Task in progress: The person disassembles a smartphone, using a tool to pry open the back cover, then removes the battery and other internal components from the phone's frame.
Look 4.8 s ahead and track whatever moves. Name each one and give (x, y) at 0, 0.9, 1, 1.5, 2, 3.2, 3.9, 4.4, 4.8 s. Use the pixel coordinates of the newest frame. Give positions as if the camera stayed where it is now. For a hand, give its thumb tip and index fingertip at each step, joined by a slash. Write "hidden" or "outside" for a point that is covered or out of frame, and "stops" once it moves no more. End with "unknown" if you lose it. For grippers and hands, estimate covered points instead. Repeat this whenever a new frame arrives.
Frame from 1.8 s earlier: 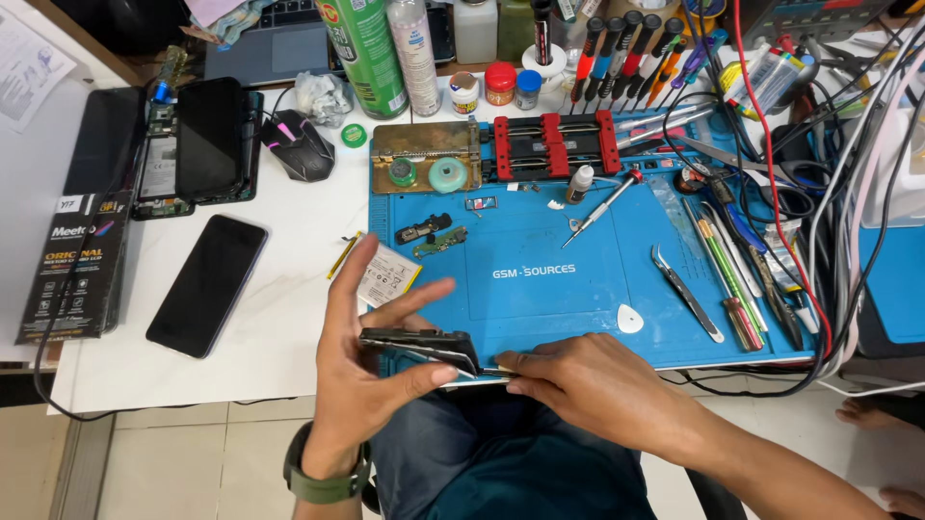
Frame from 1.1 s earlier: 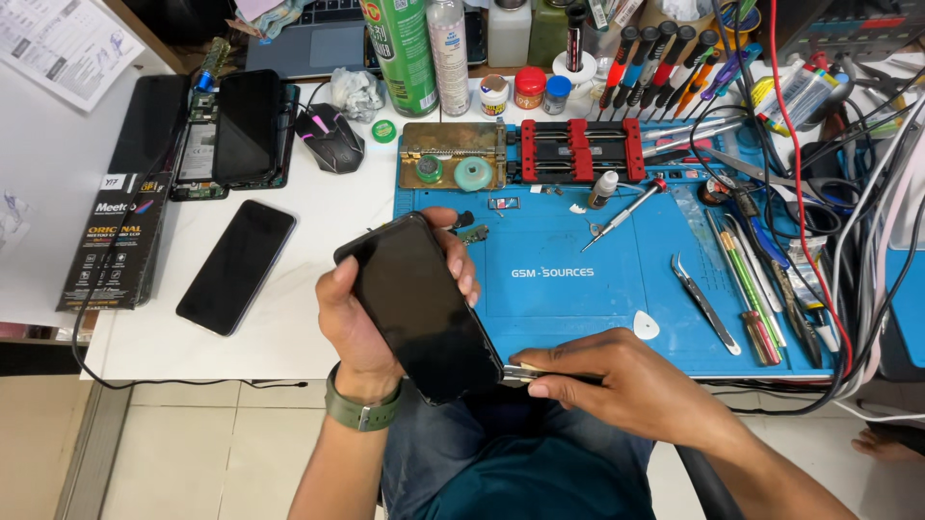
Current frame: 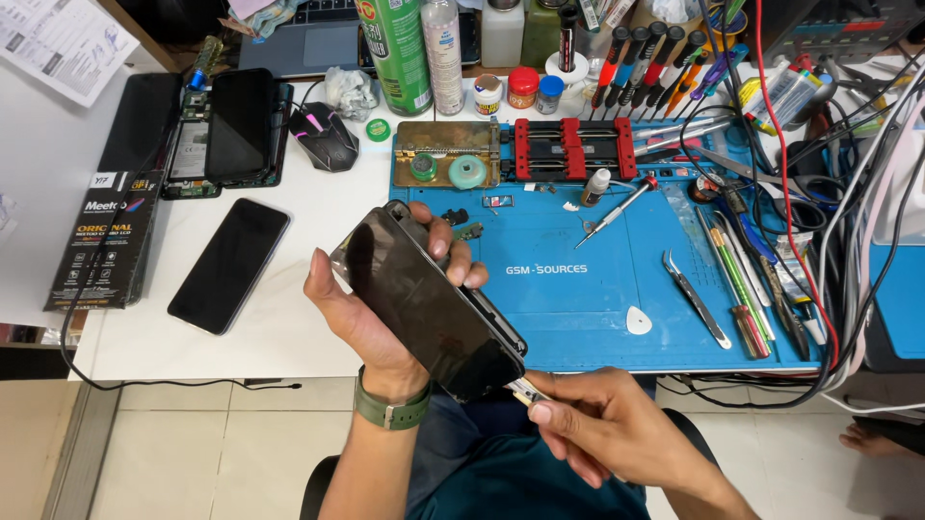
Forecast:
phone frame with black and silver inner plate: (465, 296) (477, 306) (476, 301) (464, 294) (441, 283) (487, 273) (500, 262) (529, 229) (507, 255)
phone display panel with orange flex cable: (425, 305) (448, 367) (449, 365) (441, 356) (438, 334) (580, 280) (573, 248) (616, 217) (606, 239)
metal utility knife: (530, 393) (531, 455) (535, 430) (722, 248) (789, 297) stops
left hand: (318, 264)/(426, 227) (420, 272)/(496, 247) (402, 261)/(475, 237) (373, 245)/(448, 217) (350, 299)/(422, 227) (462, 308)/(481, 267) (453, 258)/(485, 236) (475, 223)/(531, 202) (452, 257)/(511, 225)
right hand: (537, 417)/(502, 385) (528, 476)/(481, 459) (532, 454)/(492, 425) (714, 265)/(721, 233) (483, 400)/(470, 341) (620, 235)/(614, 237) (626, 240)/(612, 215) (667, 214)/(662, 189) (669, 244)/(658, 215)

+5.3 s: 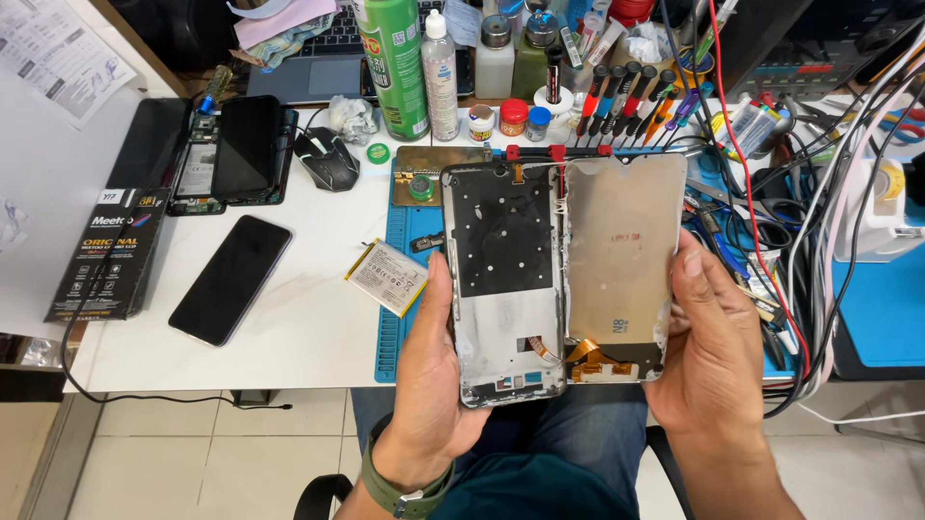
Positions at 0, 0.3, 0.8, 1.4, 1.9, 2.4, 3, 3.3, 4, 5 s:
phone frame with black and silver inner plate: (504, 283) (507, 296) (514, 294) (482, 301) (462, 295) (438, 272) (530, 327) (516, 326) hidden (524, 324)
phone display panel with orange flex cable: (622, 269) (623, 279) (638, 272) (576, 288) (612, 264) (708, 247) (664, 265) (641, 266) (555, 285) (401, 281)
left hand: (437, 273)/(505, 243) (439, 274)/(509, 242) (449, 289)/(482, 228) (422, 246)/(486, 225) (392, 256)/(423, 203) (400, 267)/(364, 215) (515, 373)/(462, 261) (484, 376)/(466, 268) (549, 323)/(481, 233) (396, 308)/(323, 268)
right hand: (689, 262)/(667, 232) (692, 263)/(663, 236) (710, 276)/(683, 249) (627, 282)/(590, 255) (660, 271)/(642, 249) (760, 284)/(761, 235) (769, 271)/(702, 245) (742, 266)/(676, 247) (629, 267)/(578, 263) (646, 331)/(657, 295)

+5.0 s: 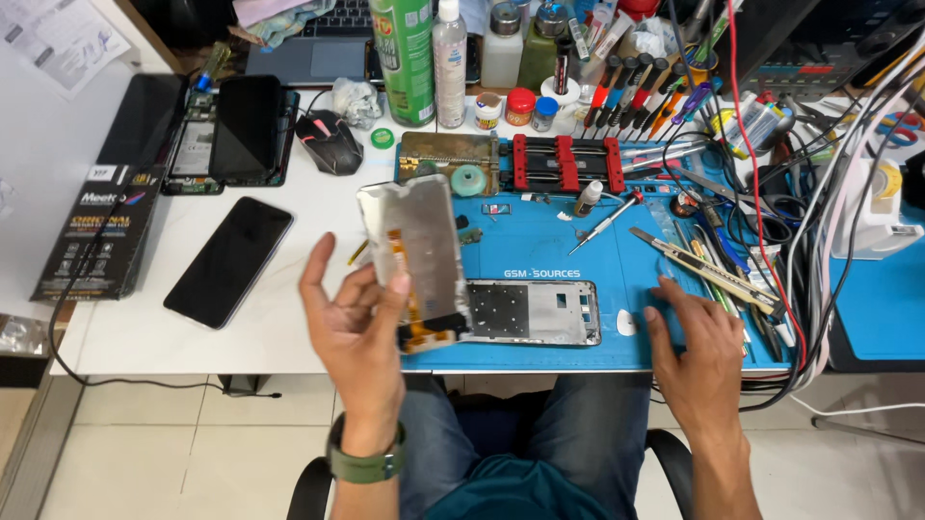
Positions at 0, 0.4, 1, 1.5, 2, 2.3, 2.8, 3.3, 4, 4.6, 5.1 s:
phone frame with black and silver inner plate: (529, 312) (529, 312) (525, 316) (544, 308) (560, 302) (562, 301) (560, 301) (564, 303) (564, 300) (504, 264) (505, 225)
phone display panel with orange flex cable: (413, 263) (301, 311) (303, 302) stops
left hand: (407, 291)/(332, 248) (282, 317)/(219, 297) (289, 308)/(210, 283) (404, 312)/(368, 277) (478, 315)/(434, 280) (480, 312)/(435, 278) (483, 306)/(437, 269) (486, 299)/(440, 260) (444, 324)/(437, 258) (423, 212)/(523, 213) (423, 168)/(538, 172)
right hand: (650, 322)/(661, 287) (648, 313)/(649, 289) (538, 376)/(552, 275) (551, 365)/(607, 279) (567, 364)/(640, 287) (566, 363)/(640, 289) (566, 362)/(632, 286) (571, 362)/(635, 287) (567, 362)/(646, 275) (676, 270)/(697, 219) outside

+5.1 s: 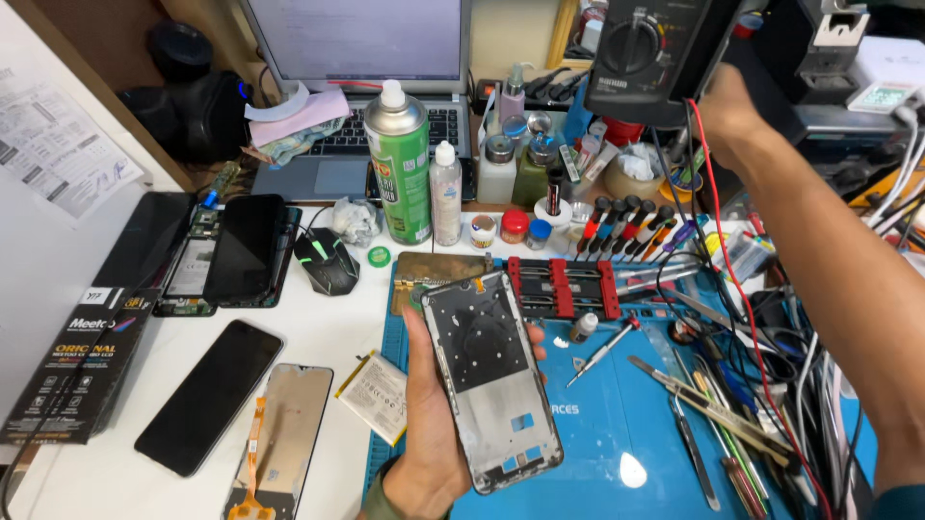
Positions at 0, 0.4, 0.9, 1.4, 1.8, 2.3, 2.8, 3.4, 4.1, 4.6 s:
phone frame with black and silver inner plate: (491, 380) (470, 325) (479, 350) (467, 408) (477, 426) (474, 436) (501, 445) (492, 456) (481, 447) (493, 449)
left hand: (409, 320)/(525, 321) (389, 264)/(506, 270) (397, 301)/(513, 293) (390, 371)/(491, 339) (408, 394)/(493, 363) (411, 398)/(494, 366) (436, 398)/(524, 384) (424, 414)/(515, 393) (411, 407)/(503, 378) (420, 408)/(520, 383)
right hand: (653, 81)/(649, 59) (603, 100)/(597, 90) (721, 27)/(722, 26) unknown

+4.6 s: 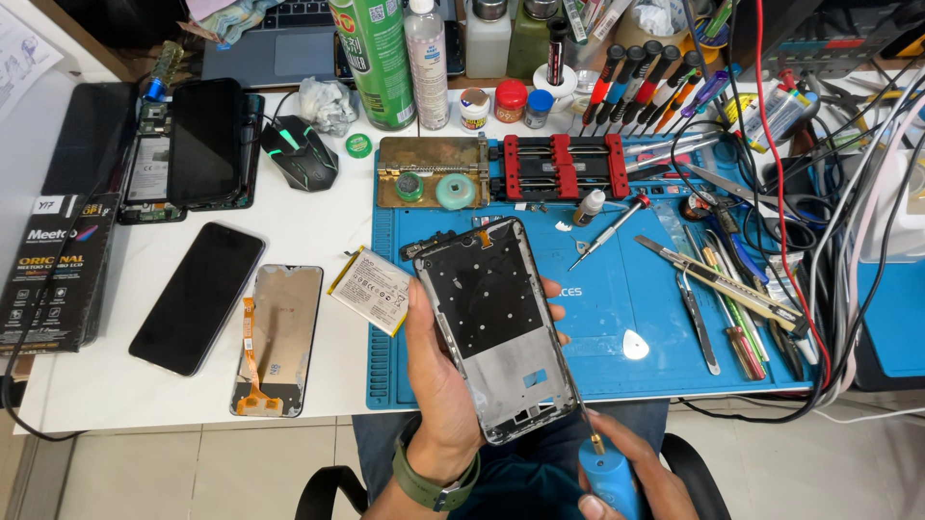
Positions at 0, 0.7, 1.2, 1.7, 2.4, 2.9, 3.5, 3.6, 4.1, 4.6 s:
phone frame with black and silver inner plate: (496, 331) (492, 331) (490, 334) (404, 364) outside (141, 449) (450, 336) (441, 344) (451, 346) (442, 344)
blue electric glue remover tool: (610, 481) (593, 470) (590, 475) (613, 477) (581, 488) (655, 390) (654, 353) (651, 354) (660, 353) (617, 355)
left hand: (415, 295)/(523, 265) (418, 320)/(485, 248) (415, 325)/(479, 254) (335, 430)/(363, 291) outside outside/(119, 381) (373, 311)/(456, 269) (366, 317)/(448, 279) (374, 319)/(455, 277) (362, 320)/(447, 276)
right hand: (583, 499)/(598, 419) (573, 485)/(578, 403) (571, 487)/(577, 404) (599, 479)/(611, 405) (572, 465)/(581, 387) (637, 374)/(651, 303) (658, 359)/(661, 289) (659, 358)/(660, 286) (663, 362)/(679, 307) (601, 361)/(593, 307)

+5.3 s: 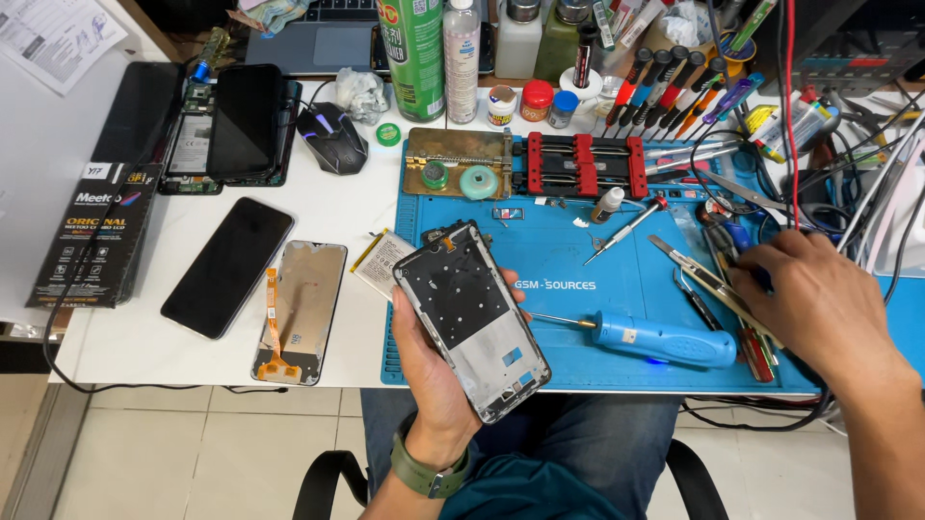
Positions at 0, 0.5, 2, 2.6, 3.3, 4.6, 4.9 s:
phone frame with black and silver inner plate: (471, 322) (463, 331) (399, 340) (437, 335) (464, 374) (472, 358) (488, 370)
crumpled white tissue: (360, 95) (360, 95) hidden (440, 303) (479, 346) (473, 389) (492, 361)
left hand: (399, 301)/(480, 255) (389, 309)/(469, 260) (320, 326)/(411, 286) (381, 328)/(462, 286) (396, 377)/(453, 297) (399, 336)/(515, 323) (419, 344)/(476, 294)
right hand: (736, 285)/(751, 274) (796, 252)/(810, 245) (371, 105)/(344, 105) (468, 391)/(447, 351) (484, 417)/(479, 369) (514, 444)/(480, 407) (541, 421)/(500, 376)

